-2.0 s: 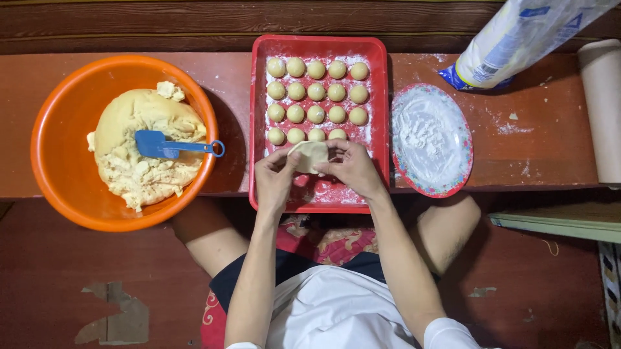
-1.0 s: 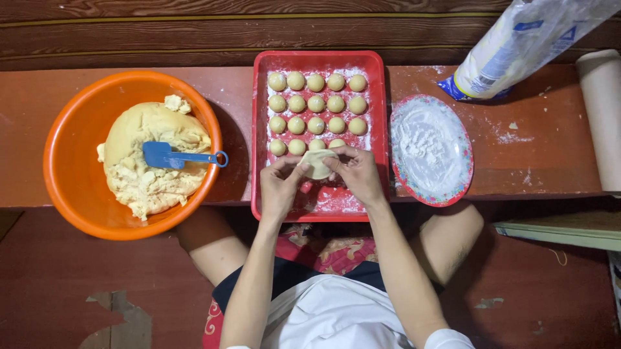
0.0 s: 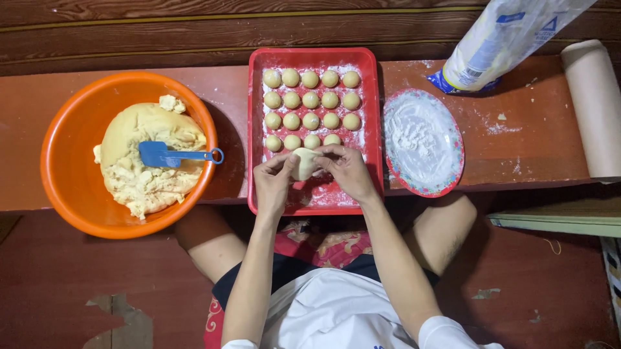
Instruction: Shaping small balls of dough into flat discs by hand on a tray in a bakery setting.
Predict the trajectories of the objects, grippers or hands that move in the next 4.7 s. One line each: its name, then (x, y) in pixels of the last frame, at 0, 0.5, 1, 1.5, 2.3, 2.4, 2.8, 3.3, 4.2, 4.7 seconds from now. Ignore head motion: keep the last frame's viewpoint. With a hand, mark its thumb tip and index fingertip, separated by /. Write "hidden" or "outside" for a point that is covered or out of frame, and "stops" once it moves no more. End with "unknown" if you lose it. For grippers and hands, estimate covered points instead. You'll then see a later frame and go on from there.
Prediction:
left hand: (295, 156)/(295, 154) (300, 162)/(296, 153) (308, 165)/(301, 154) (310, 165)/(303, 152) (300, 160)/(299, 156) (305, 163)/(302, 151) (301, 160)/(300, 157) (301, 159)/(303, 156) (283, 153)/(294, 157) (301, 161)/(297, 154)
right hand: (314, 161)/(311, 152) (313, 165)/(316, 152) (314, 160)/(310, 152) (313, 162)/(312, 154) (318, 165)/(321, 153) (318, 159)/(319, 148) (313, 165)/(318, 138) (314, 157)/(313, 146) (313, 158)/(314, 141) (314, 153)/(317, 143)

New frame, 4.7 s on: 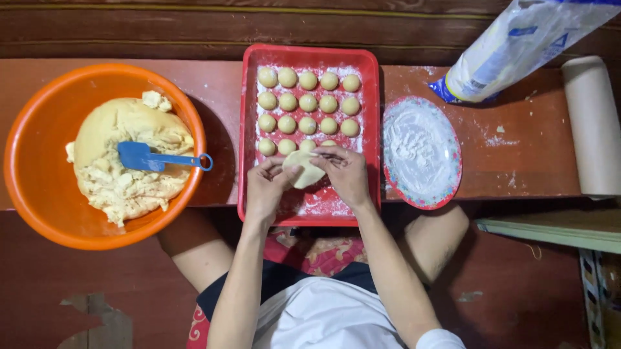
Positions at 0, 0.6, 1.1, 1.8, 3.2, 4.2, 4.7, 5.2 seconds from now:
flat pale dough disc: (303, 169) (295, 158) (303, 167) (301, 168) (306, 165) (293, 158) (299, 161) (297, 169)
left hand: (297, 168)/(292, 161) (293, 167)/(280, 146) (295, 165)/(288, 153) (297, 157)/(297, 155) (292, 159)/(292, 154) (274, 155)/(282, 148) (274, 156)/(285, 155) (286, 158)/(289, 155)
right hand: (310, 160)/(313, 149) (308, 159)/(310, 149) (316, 149)/(312, 144) (308, 160)/(308, 153) (310, 155)/(312, 146) (299, 171)/(299, 160) (317, 150)/(317, 147) (309, 155)/(309, 150)

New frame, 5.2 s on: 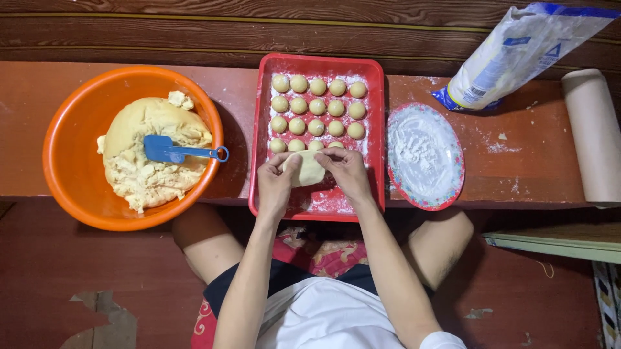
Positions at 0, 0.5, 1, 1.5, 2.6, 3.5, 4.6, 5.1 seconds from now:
flat pale dough disc: (306, 168) (306, 165) (300, 168) (302, 163) (311, 181) (315, 202) (310, 197) (311, 198)
left hand: (296, 157)/(298, 154) (292, 157)/(293, 150) (294, 161)/(287, 164) (298, 161)/(295, 153) (248, 156)/(297, 143) (253, 186)/(323, 142) (256, 196)/(298, 150) (252, 190)/(294, 147)
right hand: (318, 155)/(318, 151) (319, 162)/(323, 152) (311, 176)/(312, 165) (313, 174)/(315, 157) (307, 168)/(297, 161) (326, 198)/(332, 172) (315, 209)/(311, 206) (309, 230)/(300, 213)

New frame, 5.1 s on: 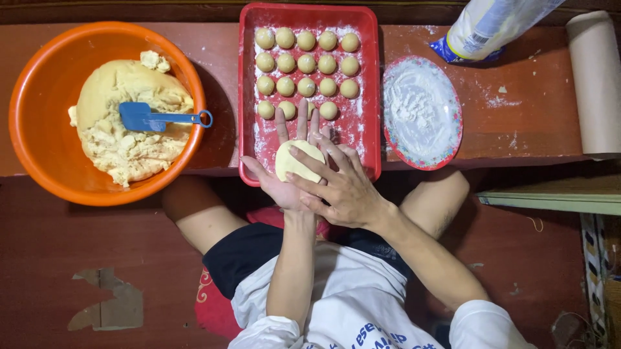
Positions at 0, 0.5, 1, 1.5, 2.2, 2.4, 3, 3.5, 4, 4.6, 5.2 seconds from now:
flat pale dough disc: (300, 162) (307, 166) (300, 166) (293, 168) (300, 168) (300, 169) (299, 171) (305, 174) (309, 173) (320, 180) (307, 187)
left hand: (236, 157)/(279, 108) (248, 153)/(296, 110) (239, 161)/(280, 112) (234, 167)/(263, 113) (240, 175)/(273, 113) (243, 170)/(276, 114) (239, 169)/(287, 111) (242, 165)/(298, 111) (254, 146)/(325, 117) (276, 151)/(341, 141) (258, 149)/(338, 133)
right hand: (300, 195)/(289, 178) (310, 192)/(307, 183) (305, 196)/(305, 179) (314, 211)/(304, 180) (326, 176)/(324, 151) (320, 183)/(315, 156) (324, 172)/(330, 135) (320, 167)/(321, 155) (324, 170)/(318, 155) (317, 165)/(308, 128) (318, 204)/(300, 170)

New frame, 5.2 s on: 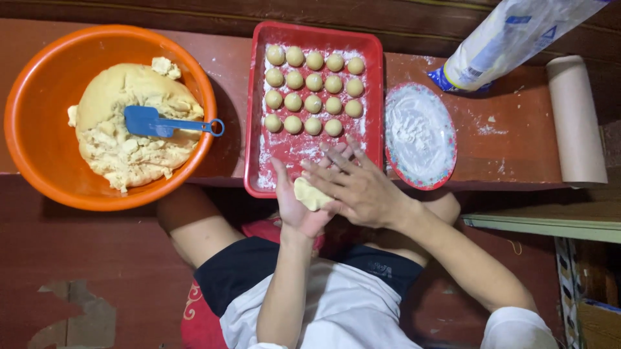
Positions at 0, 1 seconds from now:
left hand: (266, 155)/(342, 144) (257, 165)/(319, 135)
right hand: (322, 209)/(306, 176) (312, 203)/(303, 191)

